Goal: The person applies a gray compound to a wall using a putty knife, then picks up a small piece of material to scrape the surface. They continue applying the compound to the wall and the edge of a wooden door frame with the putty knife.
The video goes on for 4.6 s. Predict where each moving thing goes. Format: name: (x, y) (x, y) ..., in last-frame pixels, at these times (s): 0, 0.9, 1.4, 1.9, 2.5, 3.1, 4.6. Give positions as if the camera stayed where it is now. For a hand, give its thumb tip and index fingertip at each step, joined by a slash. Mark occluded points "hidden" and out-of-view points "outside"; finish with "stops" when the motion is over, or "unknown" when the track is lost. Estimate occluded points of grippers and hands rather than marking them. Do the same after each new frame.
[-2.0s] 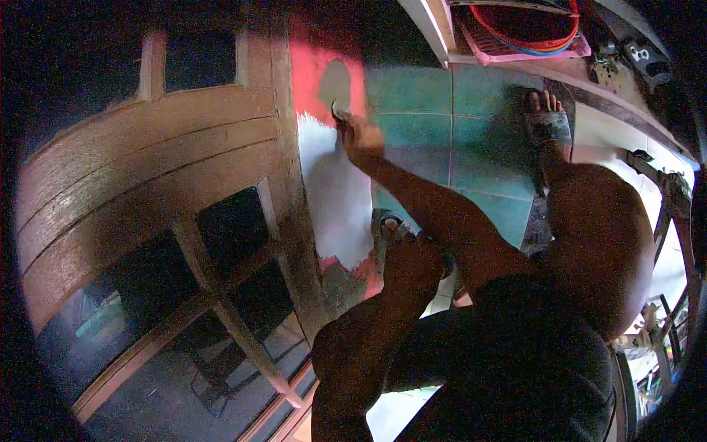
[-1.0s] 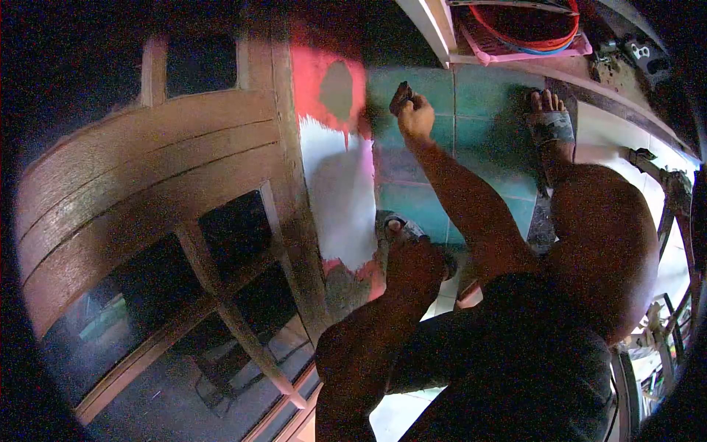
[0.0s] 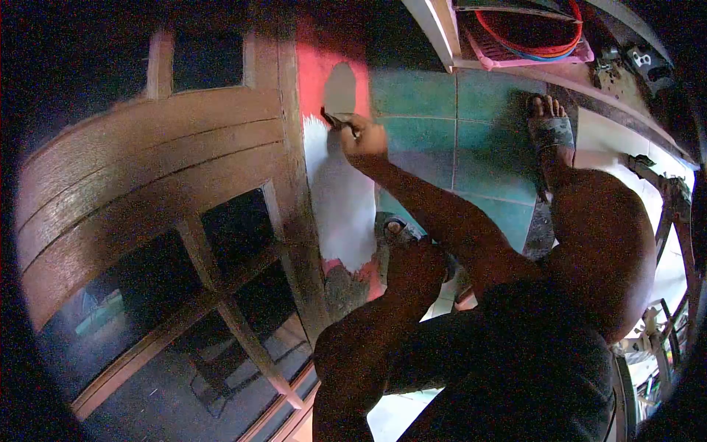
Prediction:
putty knife: (333, 119) (358, 82) (375, 109) (410, 103) (351, 123) (359, 119) (357, 87)
right hand: (345, 126)/(340, 115) (359, 93)/(357, 79) (380, 118)/(378, 102) (411, 107)/(417, 101) (359, 124)/(355, 118) (365, 128)/(360, 120) (358, 97)/(361, 89)

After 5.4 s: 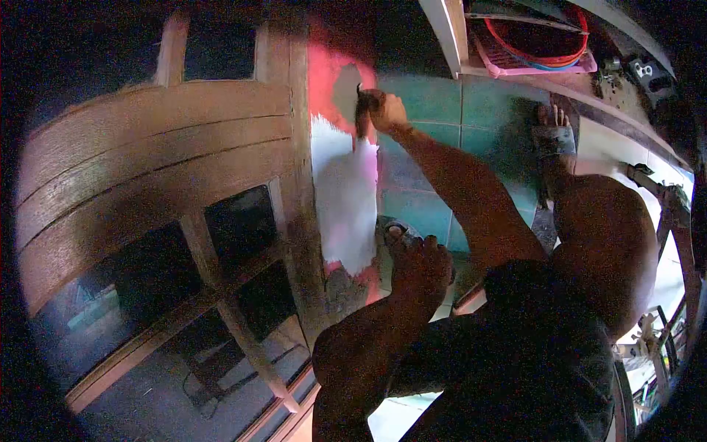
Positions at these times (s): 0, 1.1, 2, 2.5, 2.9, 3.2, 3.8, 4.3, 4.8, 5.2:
putty knife: (363, 96) (388, 88) (354, 127) (352, 106) (380, 80) (348, 118) (351, 107) (355, 81) (354, 66) (354, 99)
right hand: (366, 104)/(366, 96) (386, 92)/(389, 82) (364, 136)/(360, 125) (359, 120)/(353, 105) (375, 84)/(381, 73) (357, 130)/(348, 115) (365, 118)/(357, 103) (360, 99)/(359, 88) (364, 79)/(359, 67) (363, 116)/(355, 103)

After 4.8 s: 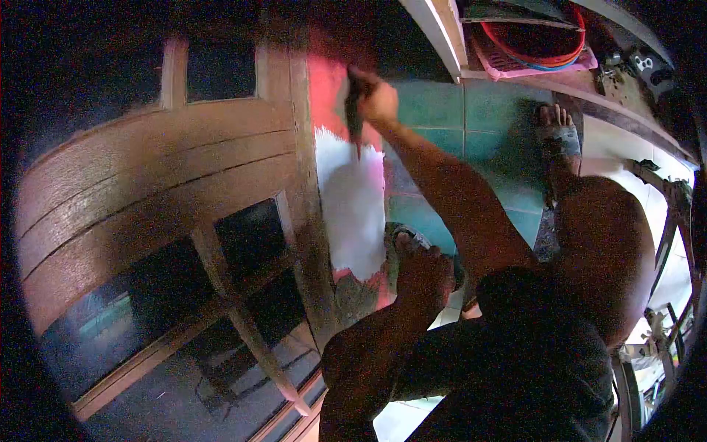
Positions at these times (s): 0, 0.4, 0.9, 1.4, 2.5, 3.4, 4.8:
putty knife: (355, 76) (356, 109) (351, 130) (350, 113) (365, 75) (340, 132) (365, 84)
right hand: (365, 89)/(360, 77) (365, 126)/(357, 114) (368, 139)/(364, 128) (358, 126)/(356, 116) (373, 79)/(372, 69) (358, 140)/(353, 133) (374, 91)/(372, 82)

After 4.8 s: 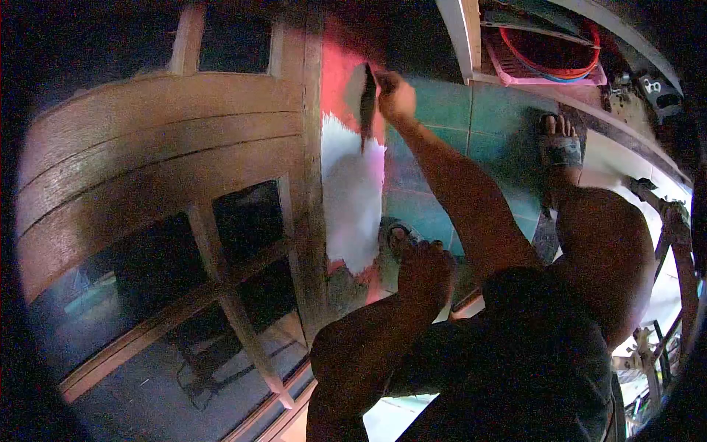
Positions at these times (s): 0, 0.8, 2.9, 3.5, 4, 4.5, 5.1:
putty knife: (376, 76) (361, 115) (369, 216) (337, 191) (418, 142) (383, 123) (393, 131)
left hand: (440, 263)/(438, 262) (446, 267)/(441, 267) (444, 370)/(440, 360) (449, 367)/(450, 351) (437, 380)/(435, 370) (434, 340)/(432, 332) (451, 288)/(449, 275)
right hand: (384, 84)/(383, 75) (373, 125)/(368, 117) (383, 231)/(382, 215) (368, 196)/(356, 184) (423, 145)/(424, 145) (394, 123)/(392, 123) (397, 143)/(399, 140)

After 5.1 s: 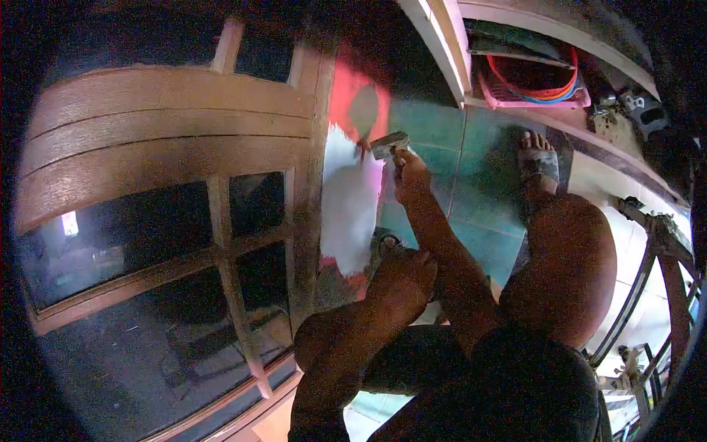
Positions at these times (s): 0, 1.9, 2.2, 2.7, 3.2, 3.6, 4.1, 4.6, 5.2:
putty knife: (390, 146) (344, 262) (344, 256) (339, 260) (341, 260) (335, 269) (329, 267) (330, 262) (319, 273)
left hand: (427, 281)/(427, 270) (412, 333)/(410, 326) (408, 323)/(406, 315) (409, 345)/(404, 336) (399, 365)/(398, 352) (403, 358)/(403, 351) (403, 363)/(402, 353) (389, 371)/(392, 355) (391, 373)/(393, 357)
right hand: (392, 156)/(395, 154) (345, 263)/(356, 253) (349, 256)/(353, 253) (342, 261)/(348, 253) (344, 261)/(346, 255) (336, 268)/(336, 263) (336, 267)/(338, 255) (329, 267)/(332, 256) (317, 272)/(316, 263)

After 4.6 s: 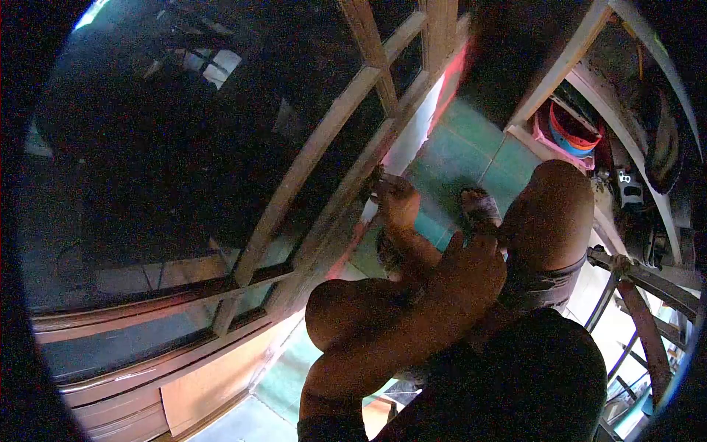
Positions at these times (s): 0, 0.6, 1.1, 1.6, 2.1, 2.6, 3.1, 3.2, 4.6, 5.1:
putty knife: (379, 182) (378, 181) (377, 182) (373, 182) (376, 186) (395, 190) (378, 182) stops
left hand: (497, 271)/(495, 257) (495, 276)/(492, 261) (497, 280)/(493, 266) (492, 277)/(491, 266) (494, 283)/(490, 267) (489, 281)/(487, 271) (488, 278)/(485, 269) (489, 277)/(486, 268) (478, 270)/(473, 261) (477, 272)/(473, 262)
right hand: (378, 186)/(382, 178) (379, 177)/(378, 170) (377, 180)/(388, 163) (375, 179)/(393, 164) (377, 183)/(391, 165) (401, 190)/(410, 187) (375, 186)/(382, 174) (375, 186)/(384, 175) (377, 190)/(375, 177) (377, 189)/(395, 159)

